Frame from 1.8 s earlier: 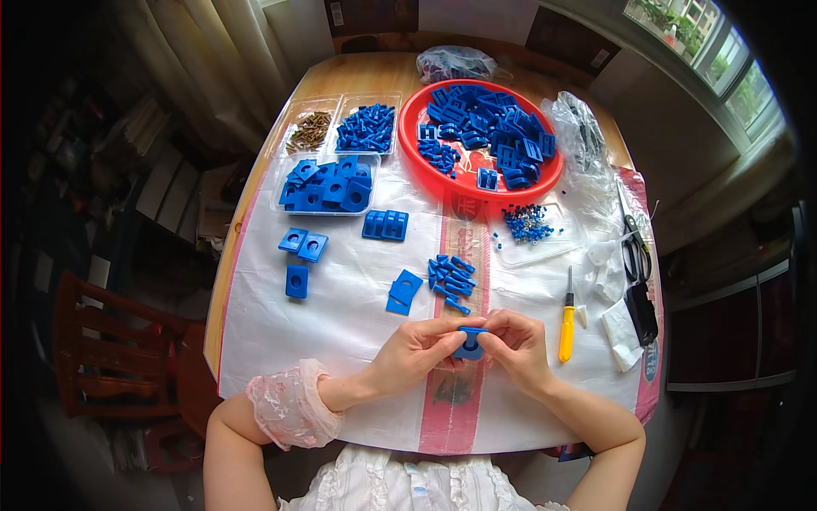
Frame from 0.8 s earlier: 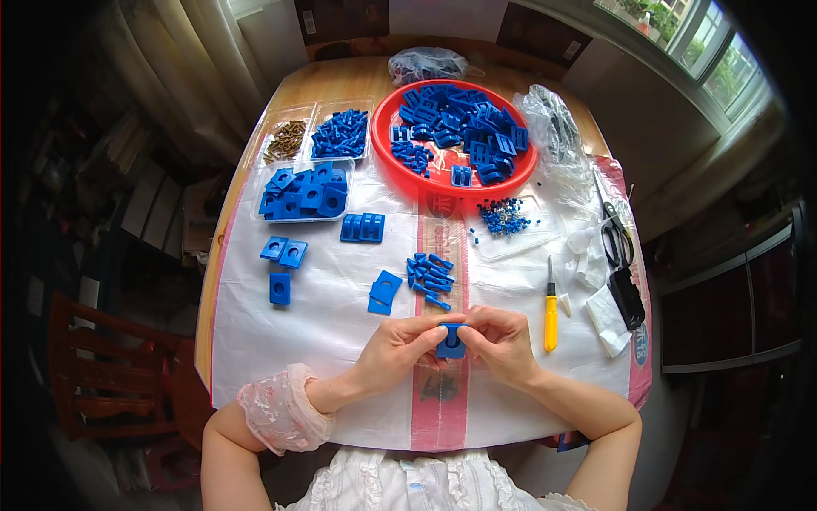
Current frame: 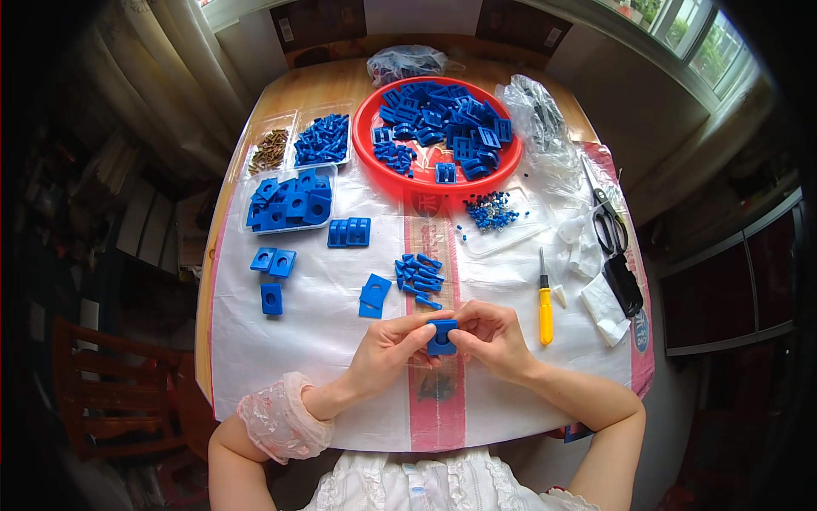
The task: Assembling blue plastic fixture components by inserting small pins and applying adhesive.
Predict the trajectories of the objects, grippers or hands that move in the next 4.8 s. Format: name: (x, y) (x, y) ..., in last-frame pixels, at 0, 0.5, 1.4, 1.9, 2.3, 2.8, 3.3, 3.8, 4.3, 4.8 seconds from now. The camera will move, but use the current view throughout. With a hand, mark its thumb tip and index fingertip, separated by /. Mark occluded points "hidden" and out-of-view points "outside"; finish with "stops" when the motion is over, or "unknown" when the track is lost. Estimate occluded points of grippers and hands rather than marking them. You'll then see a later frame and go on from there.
left hand: (429, 328)/(448, 314) (443, 354)/(454, 311) (434, 344)/(447, 309) (432, 334)/(447, 311) (430, 331)/(445, 308) (431, 334)/(445, 311) (435, 338)/(448, 311) stops

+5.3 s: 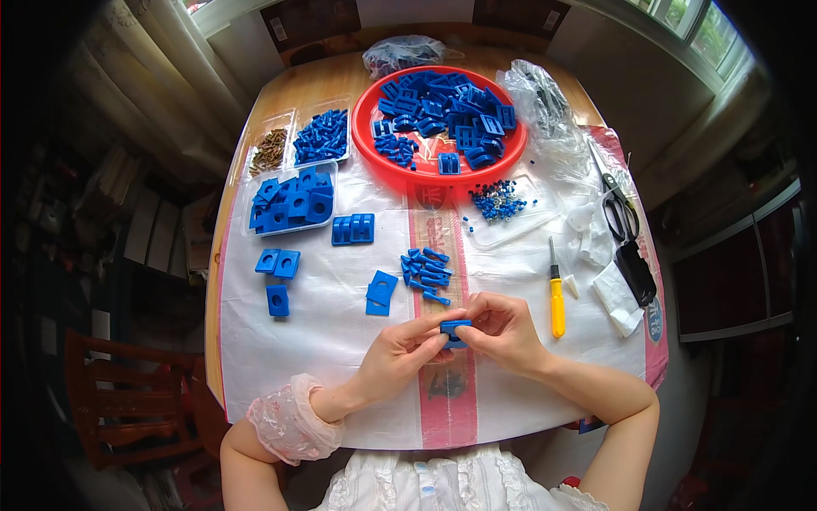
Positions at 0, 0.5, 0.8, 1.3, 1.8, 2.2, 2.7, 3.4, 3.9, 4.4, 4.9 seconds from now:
left hand: (444, 338)/(462, 310) (444, 346)/(464, 317) (441, 333)/(458, 308) (441, 332)/(456, 308) (437, 327)/(454, 310) (432, 323)/(450, 307) unknown
right hand: (459, 331)/(461, 324) (455, 339)/(460, 330) (460, 327)/(456, 319) (461, 326)/(456, 317) (457, 328)/(453, 320) (454, 342)/(450, 321) (454, 343)/(453, 324) (447, 353)/(453, 310) (447, 360)/(452, 314) (448, 357)/(451, 313) (456, 338)/(456, 310)

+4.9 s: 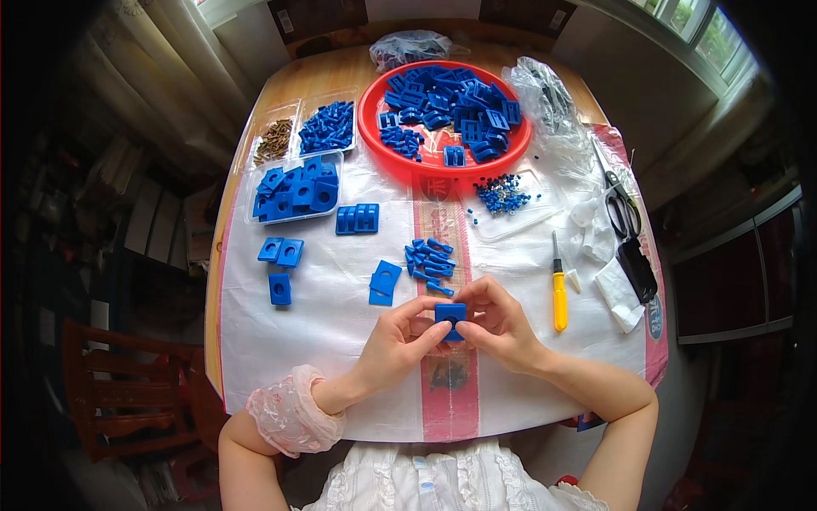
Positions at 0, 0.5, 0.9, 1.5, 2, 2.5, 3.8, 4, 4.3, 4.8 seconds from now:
blue square fixture with round hole: (449, 321) (448, 315) (414, 314) (310, 282) (309, 278) (312, 270) (303, 275) stops
left hand: (448, 326)/(455, 304) (443, 317)/(441, 301) (411, 320)/(409, 299) (309, 279)/(301, 269) (307, 276)/(293, 269) (307, 272)/(300, 256) (409, 327)/(397, 332) (399, 307)/(404, 308) (383, 310)/(417, 276) (390, 315)/(422, 296)
right hand: (459, 328)/(459, 300) (470, 309)/(463, 290) (471, 306)/(464, 290) (468, 308)/(462, 293) (469, 310)/(463, 296) stops

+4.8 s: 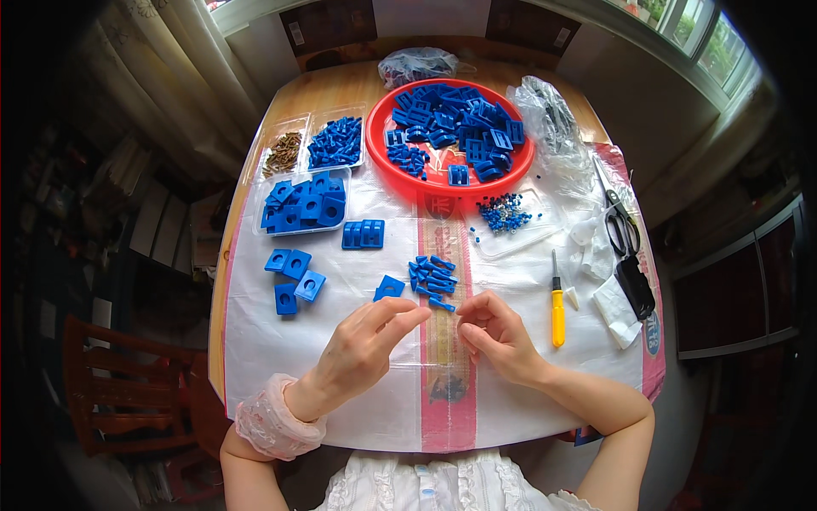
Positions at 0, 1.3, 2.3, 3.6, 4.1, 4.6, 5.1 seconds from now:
blue ribbed slotted block: (364, 234) (364, 234) (364, 234) hidden (357, 286) stops
pair of overlapping flat blue plates: (388, 290) (388, 290) (388, 290) hidden (395, 309) (396, 314) (396, 337)
left hand: (392, 329)/(424, 311) (410, 336)/(395, 346) (338, 278)/(347, 264) unknown

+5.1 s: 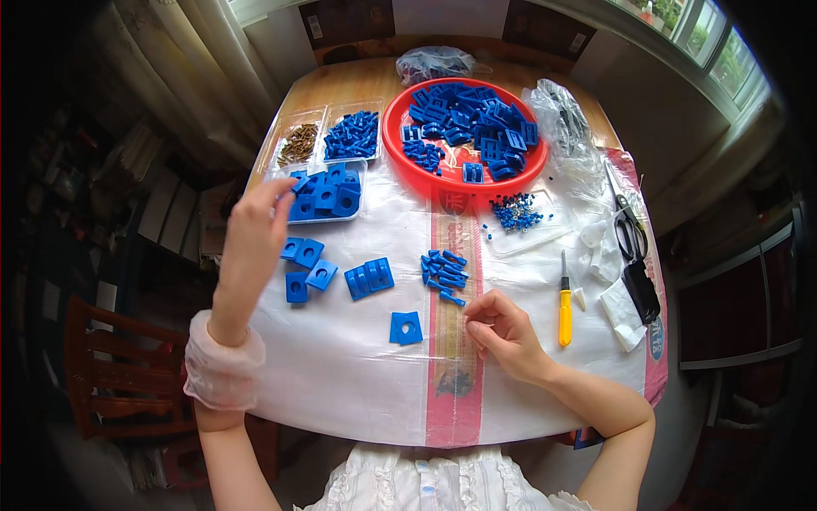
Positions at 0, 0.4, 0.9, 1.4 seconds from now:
clear tray of blue square plates: (319, 194) (318, 195) (347, 202) (376, 207)
left hand: (296, 204)/(298, 193) (270, 201)/(268, 196) (295, 213)/(297, 202) (320, 211)/(318, 199)

